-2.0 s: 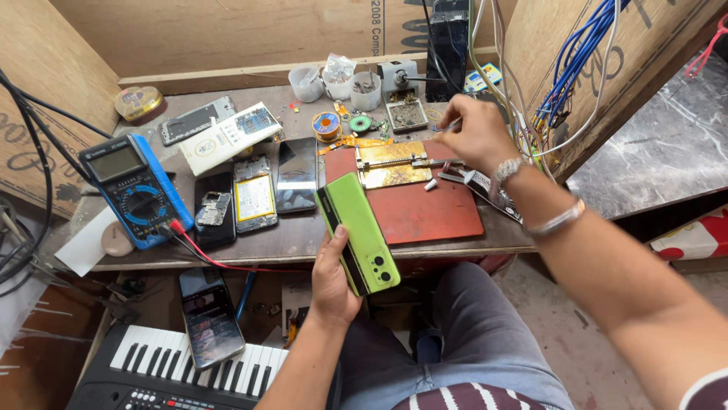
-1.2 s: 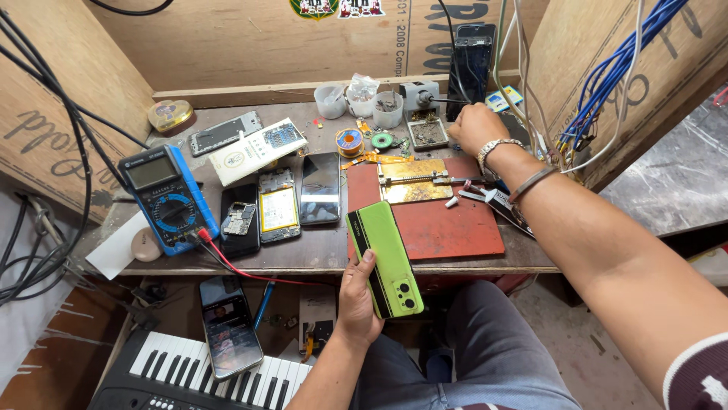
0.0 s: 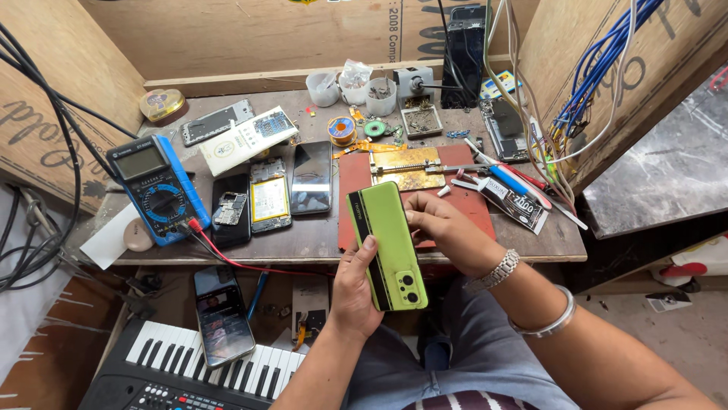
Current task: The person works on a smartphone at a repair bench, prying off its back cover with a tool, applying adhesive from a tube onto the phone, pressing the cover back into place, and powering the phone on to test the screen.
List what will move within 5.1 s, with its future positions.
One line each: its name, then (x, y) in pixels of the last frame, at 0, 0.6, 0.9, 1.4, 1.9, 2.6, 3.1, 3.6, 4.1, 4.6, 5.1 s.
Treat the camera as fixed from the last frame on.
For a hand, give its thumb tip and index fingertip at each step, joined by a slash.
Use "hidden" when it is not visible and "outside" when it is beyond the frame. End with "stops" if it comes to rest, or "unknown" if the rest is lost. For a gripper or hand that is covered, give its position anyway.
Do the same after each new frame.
lime green smartphone: (388, 246) (377, 266) (383, 270) (391, 262) (399, 295) (387, 253) (408, 258) (374, 253) (291, 237) (295, 248) (310, 254)
yellow rubber band: (443, 159) (440, 223) (378, 250) (388, 259) (403, 276) (363, 244) (377, 258) (361, 282) (305, 261) (308, 269) (323, 277)
left hand: (370, 238)/(386, 225) (368, 252)/(385, 246) (369, 253)/(388, 246) (380, 278)/(378, 266) (398, 291)/(398, 274) (381, 261)/(375, 244) (374, 275)/(359, 232) (367, 286)/(370, 262) (300, 272)/(289, 234) (275, 264)/(301, 232) (301, 268)/(315, 232)
right hand: (404, 214)/(403, 222) (495, 157)/(466, 139) (441, 278)/(413, 264) (463, 221)/(425, 170) (412, 233)/(398, 185) (409, 274)/(412, 248) (431, 271)/(426, 252) (367, 192)/(359, 185) (339, 176)/(338, 170) (335, 172)/(342, 163) (362, 220)/(362, 227)

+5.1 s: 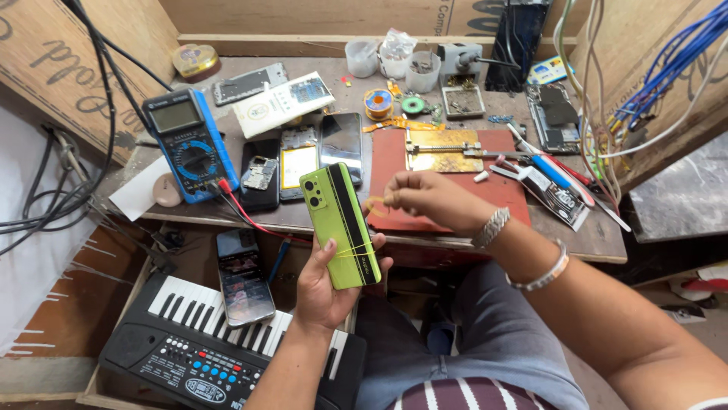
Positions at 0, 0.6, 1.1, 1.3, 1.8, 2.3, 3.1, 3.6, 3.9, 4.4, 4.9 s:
lime green smartphone: (340, 225) (370, 249) (409, 282) (423, 293) (414, 276) (424, 276) (429, 293) (410, 265) (410, 234) (440, 221) (430, 225)
yellow rubber band: (351, 251) (373, 283) (405, 316) (418, 335) (413, 312) (414, 317) (415, 324) (407, 297) (421, 257) (447, 250) (442, 257)
yellow rubber band: (374, 205) (445, 217) (434, 250) (472, 245) (459, 244) (441, 256) (452, 261) (425, 219) (406, 185) (422, 177) (417, 177)
left hand: (331, 239)/(347, 204) (355, 262)/(375, 225) (395, 293)/(414, 244) (395, 305)/(414, 243) (398, 301)/(399, 240) (392, 308)/(424, 255) (413, 321)/(431, 280) (400, 282)/(405, 243) (413, 256)/(407, 213) (408, 249)/(391, 207) (413, 268)/(402, 206)
right hand: (393, 198)/(392, 205) (503, 173)/(496, 182) (491, 266)/(461, 268) (559, 259)/(531, 289) (537, 218)/(495, 205) (475, 286)/(422, 239) (444, 221)/(444, 256) (492, 201)/(481, 206) (442, 272)/(437, 223) (483, 238)/(448, 205) (476, 239)/(436, 218)

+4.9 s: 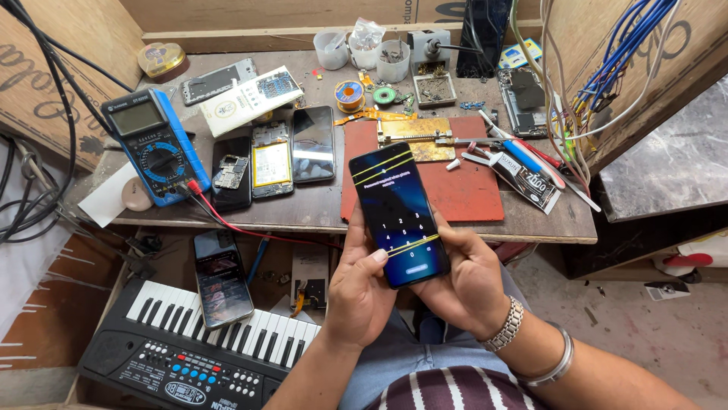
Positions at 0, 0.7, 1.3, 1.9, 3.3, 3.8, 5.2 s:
lime green smartphone: (398, 214) (397, 218) (411, 234) (410, 246) (406, 263) (406, 257) (398, 278)
yellow rubber band: (411, 245) (410, 256) (423, 271) (422, 284) (423, 299) (423, 293) (418, 310)
yellow rubber band: (382, 166) (381, 173) (398, 189) (396, 200) (386, 217) (386, 214) (369, 242)
left hand: (381, 258)/(370, 196) (375, 255)/(369, 196) (376, 246)/(383, 208) (360, 223)/(362, 187) (354, 232)/(354, 208) (355, 224)/(357, 204) (375, 204)/(389, 226)
right hand: (444, 226)/(405, 206) (452, 212)/(395, 207) (439, 207)/(389, 225) (437, 218)/(379, 229) (438, 222)/(375, 244) (440, 220)/(375, 240) (425, 240)/(371, 264)

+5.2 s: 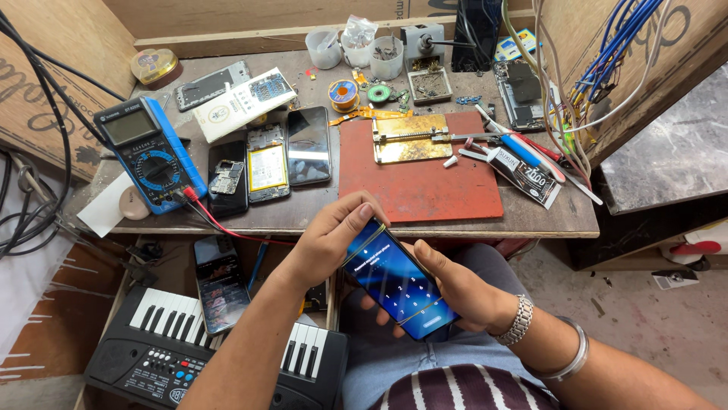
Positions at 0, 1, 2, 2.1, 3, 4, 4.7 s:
lime green smartphone: (396, 279) (408, 201) (297, 170) (294, 170) (337, 163) (332, 178) (332, 178)
T-7000 adhesive tube: (524, 178) (524, 178) (517, 173) (514, 173) (505, 184) (412, 198) (397, 187)
small white tube cap: (450, 162) (450, 162) (450, 162) (450, 162) (450, 162) (450, 162) (436, 137)
yellow rubber band: (417, 311) (410, 237) (306, 180) (303, 180) hidden (327, 198) (327, 198)
yellow rubber band: (366, 244) (406, 155) (277, 151) (274, 152) (342, 137) (340, 144) (340, 144)
left hand: (370, 205)/(386, 227) (384, 219)/(375, 187) (259, 166)/(304, 153) (252, 165)/(300, 149) (358, 189)/(310, 147) (404, 187)/(414, 173) (423, 173)/(411, 169)
right hand: (422, 240)/(369, 266) (412, 199)/(396, 185) (499, 191)/(513, 160) (500, 189)/(512, 161) (493, 196)/(504, 167) (432, 213)/(430, 187) (443, 145)/(441, 136)

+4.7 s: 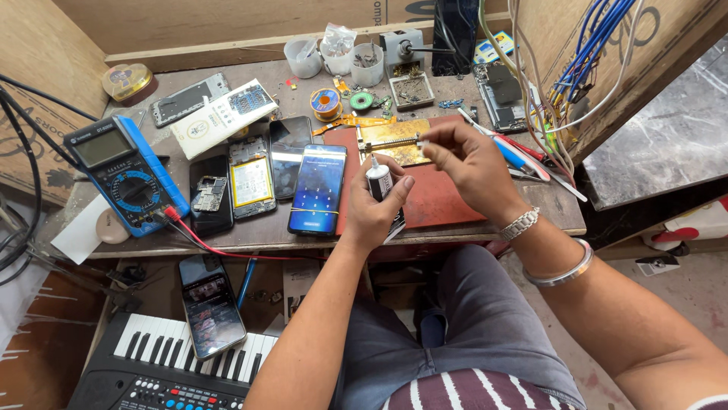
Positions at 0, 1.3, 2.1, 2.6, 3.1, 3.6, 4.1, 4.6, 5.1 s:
T-7000 adhesive tube: (384, 196) (386, 196) (387, 198) (390, 206) (438, 180) (494, 148) (505, 156) stops
small white tube cap: (421, 143) (378, 149) (380, 156) (347, 147) (407, 125) (465, 109) (475, 115) stops
left hand: (410, 179)/(398, 176) (416, 192)/(403, 180) (415, 195)/(412, 174) (381, 172)/(388, 177) (379, 171)/(409, 171) (400, 157)/(418, 169) (438, 163)/(436, 166) (443, 171)/(424, 180) outside
right hand: (428, 151)/(425, 142) (386, 143)/(378, 136) (374, 164)/(388, 155) (413, 183)/(422, 150) (459, 211)/(456, 190) (503, 166)/(512, 140) (540, 184)/(553, 176) (685, 230)/(697, 221) outside

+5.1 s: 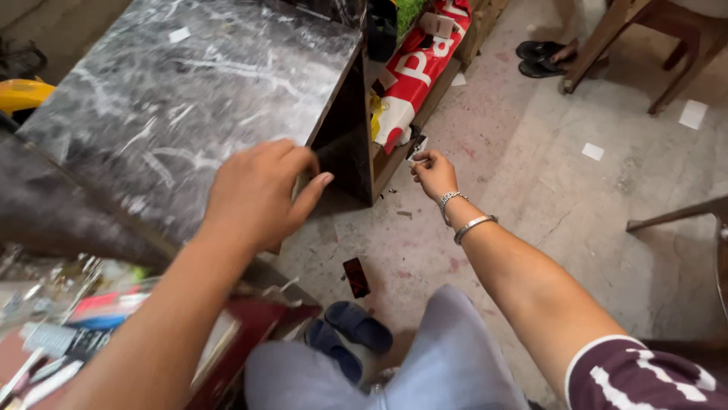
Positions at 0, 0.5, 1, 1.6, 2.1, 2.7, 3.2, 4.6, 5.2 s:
yellow rubber band: hidden hidden hidden (395, 110) (377, 164) outside outside outside outside
orange-yellow rubber band: hidden hidden hidden (395, 110) (377, 165) outside outside outside outside
orange-yellow rubber band: hidden hidden hidden (395, 108) (377, 164) outside outside hidden outside
left hand: (323, 186)/(305, 182) (339, 154)/(336, 143) (322, 178)/(316, 173) (341, 148)/(340, 135) (356, 133)/(359, 121) outside outside outside outside
right hand: (405, 156)/(408, 152) (388, 105)/(389, 102) (382, 118)/(388, 104) (393, 100)/(390, 100) (380, 159)/(370, 155) (151, 394)/(147, 385) outside/(94, 400) outside/(17, 398) (19, 311)/(21, 329)

